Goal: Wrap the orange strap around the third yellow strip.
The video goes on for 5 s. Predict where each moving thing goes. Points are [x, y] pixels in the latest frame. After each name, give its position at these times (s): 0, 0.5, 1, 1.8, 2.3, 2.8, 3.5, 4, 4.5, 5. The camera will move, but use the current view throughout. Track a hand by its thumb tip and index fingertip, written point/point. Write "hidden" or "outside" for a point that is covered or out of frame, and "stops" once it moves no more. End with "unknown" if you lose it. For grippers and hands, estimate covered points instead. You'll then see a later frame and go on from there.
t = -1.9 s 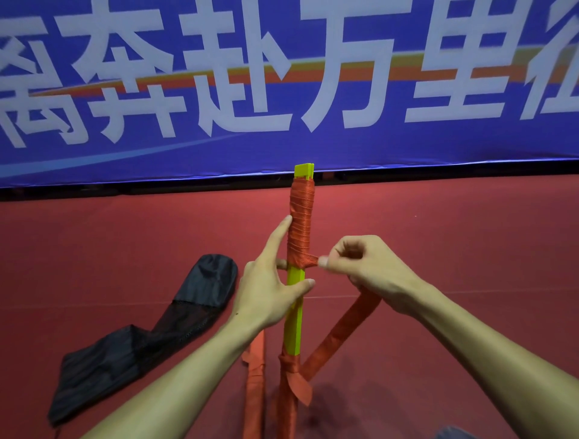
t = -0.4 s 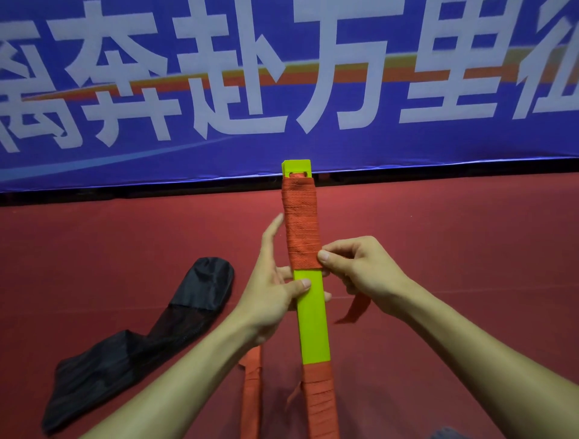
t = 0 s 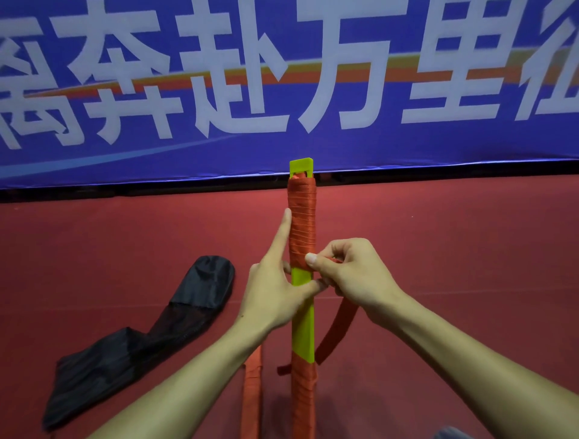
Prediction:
yellow strips partly wrapped in orange strap: [303, 319] [287, 319] [284, 324] [284, 322] [280, 323] [294, 310] [306, 317] [305, 317] [309, 315] [309, 313]
left hand: [331, 279]/[288, 202] [310, 281]/[275, 207] [308, 286]/[278, 211] [309, 287]/[280, 213] [305, 278]/[272, 210] [300, 268]/[294, 227] [308, 265]/[297, 212] [321, 272]/[287, 206] [311, 273]/[297, 223] [318, 253]/[310, 233]
right hand: [306, 253]/[317, 271] [325, 262]/[318, 254] [329, 260]/[329, 269] [319, 276]/[334, 280] [317, 260]/[334, 271] [327, 244]/[334, 257] [321, 250]/[312, 248] [312, 252]/[308, 254] [315, 251]/[325, 266] [308, 254]/[332, 273]

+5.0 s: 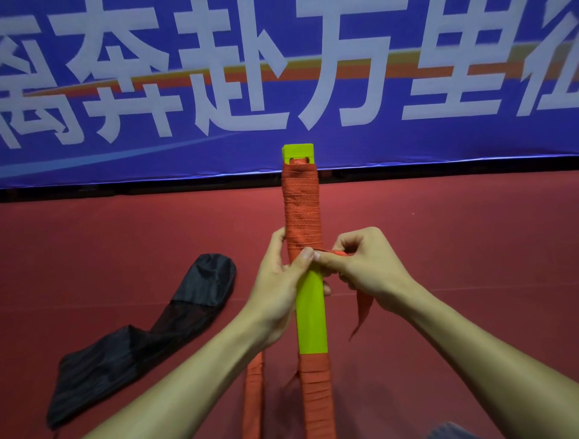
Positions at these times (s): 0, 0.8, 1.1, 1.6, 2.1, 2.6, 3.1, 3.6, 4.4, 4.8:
yellow strips partly wrapped in orange strap: [310, 310] [290, 310] [285, 310] [284, 311] [287, 313] [296, 313] [300, 309] [292, 311] [323, 316] [311, 313]
left hand: [319, 250]/[311, 230] [298, 251]/[288, 226] [294, 250]/[285, 225] [295, 252]/[288, 227] [301, 256]/[291, 227] [319, 270]/[281, 207] [319, 276]/[287, 203] [306, 270]/[285, 208] [313, 286]/[312, 240] [313, 278]/[296, 209]
right hand: [309, 251]/[333, 270] [334, 257]/[324, 255] [340, 278]/[332, 269] [354, 285]/[333, 272] [314, 256]/[312, 261] [311, 255]/[309, 263] [307, 252]/[317, 265] [312, 252]/[321, 270] [324, 253]/[324, 265] [319, 250]/[327, 266]

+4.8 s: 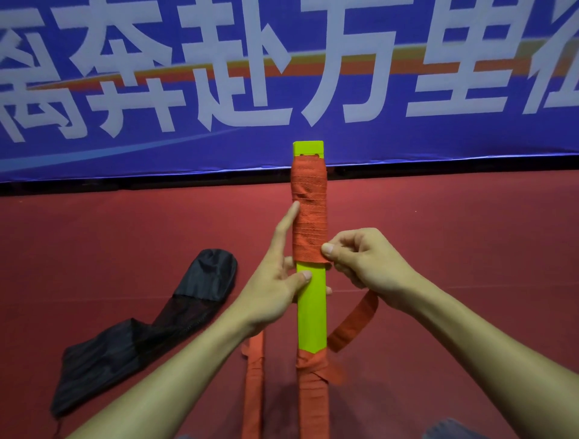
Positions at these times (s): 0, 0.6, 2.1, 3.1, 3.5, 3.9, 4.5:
yellow strips partly wrapped in orange strap: [312, 308] [303, 305] [318, 305] [315, 302] [321, 301] [324, 300] [326, 304]
left hand: [315, 273]/[298, 203] [308, 270]/[294, 211] [314, 275]/[309, 229] [324, 269]/[294, 198] [315, 267]/[297, 210] [314, 270]/[296, 212] [315, 268]/[297, 206]
right hand: [321, 245]/[329, 261] [320, 247]/[330, 265] [324, 247]/[324, 252] [311, 245]/[312, 257] [314, 242]/[323, 250] [320, 245]/[340, 250] [320, 251]/[335, 241]

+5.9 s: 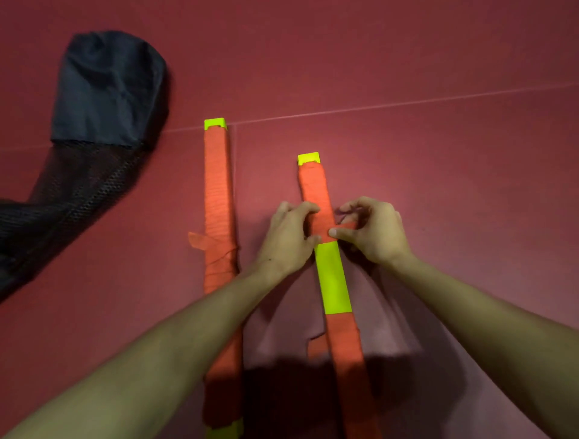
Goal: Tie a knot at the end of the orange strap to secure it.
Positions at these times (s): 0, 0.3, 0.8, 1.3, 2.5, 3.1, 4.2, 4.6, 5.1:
left hand: [320, 237]/[319, 207] [320, 224]/[319, 222] [320, 230]/[325, 215] [319, 232]/[321, 224] [315, 219]/[321, 227] [314, 228]/[320, 222] [315, 236]/[321, 224] [319, 238]/[319, 228] [318, 242]/[320, 233]
right hand: [325, 233]/[339, 213] [336, 227]/[341, 212] [332, 234]/[350, 212] [324, 239]/[348, 220] [318, 254]/[339, 223] [315, 245]/[330, 221] [327, 242]/[333, 227] [327, 239]/[333, 231] [326, 232]/[334, 237]

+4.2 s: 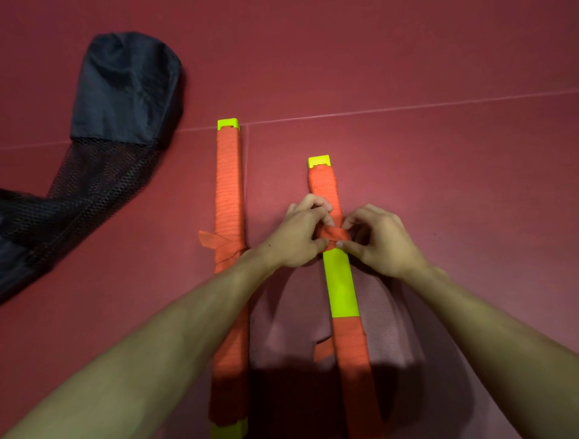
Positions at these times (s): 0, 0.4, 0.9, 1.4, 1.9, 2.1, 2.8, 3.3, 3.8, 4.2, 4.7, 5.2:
yellow strips partly wrapped in orange strap: [343, 297] [343, 297] [343, 297] [343, 295] [345, 293] [345, 292] [344, 292] [344, 291] [343, 291] [344, 292] [340, 289] [322, 293]
left hand: [325, 238]/[332, 227] [329, 240]/[329, 230] [328, 244]/[331, 236] [337, 224]/[334, 234] [338, 225]/[346, 218] [339, 228]/[344, 220] [338, 223]/[342, 225] [345, 217]/[342, 211] [355, 257]/[335, 206] [353, 255]/[331, 208] [348, 249]/[320, 194] [337, 260]/[309, 203]
right hand: [337, 245]/[344, 229] [337, 241]/[344, 234] [336, 235]/[344, 240] [339, 238]/[345, 235] [342, 234]/[345, 229] [341, 235]/[344, 231] [338, 235]/[348, 221] [346, 218]/[350, 226] [349, 213]/[358, 228] [350, 222]/[358, 228] [345, 213]/[359, 217] [346, 222]/[359, 226]

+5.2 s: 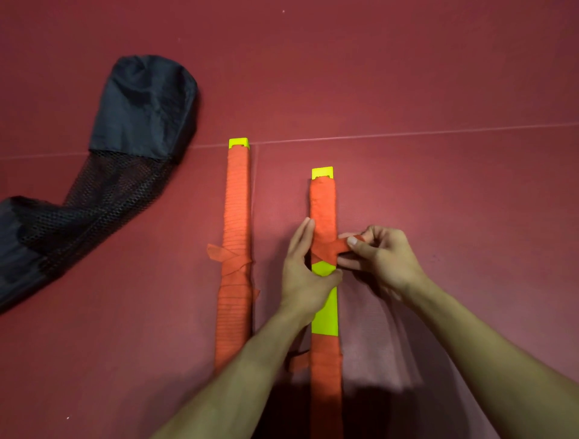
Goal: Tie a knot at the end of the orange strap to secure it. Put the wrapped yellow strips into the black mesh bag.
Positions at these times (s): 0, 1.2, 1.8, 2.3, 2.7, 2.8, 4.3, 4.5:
yellow strips partly wrapped in orange strap: [326, 310] [336, 306] [255, 333] stops
yellow strips fully wrapped in orange strap: [236, 281] [236, 281] [237, 279] [270, 257] [295, 262] [299, 263] [413, 264] [415, 269]
black mesh bag: [103, 199] [103, 199] [103, 199] [138, 199] [175, 209] [180, 209] [221, 221] [221, 223]
left hand: [339, 278]/[313, 222] [345, 255]/[329, 217] [143, 233]/[127, 216] [177, 224]/[171, 215] [207, 283]/[219, 253] [206, 311]/[230, 262] [303, 302]/[313, 289] [284, 282]/[307, 278]
right hand: [348, 241]/[361, 245] [355, 229]/[364, 213] [200, 288]/[233, 238] [254, 283]/[276, 234] [291, 304]/[320, 266] [293, 304]/[325, 263] [404, 295]/[423, 261] [410, 301]/[421, 261]

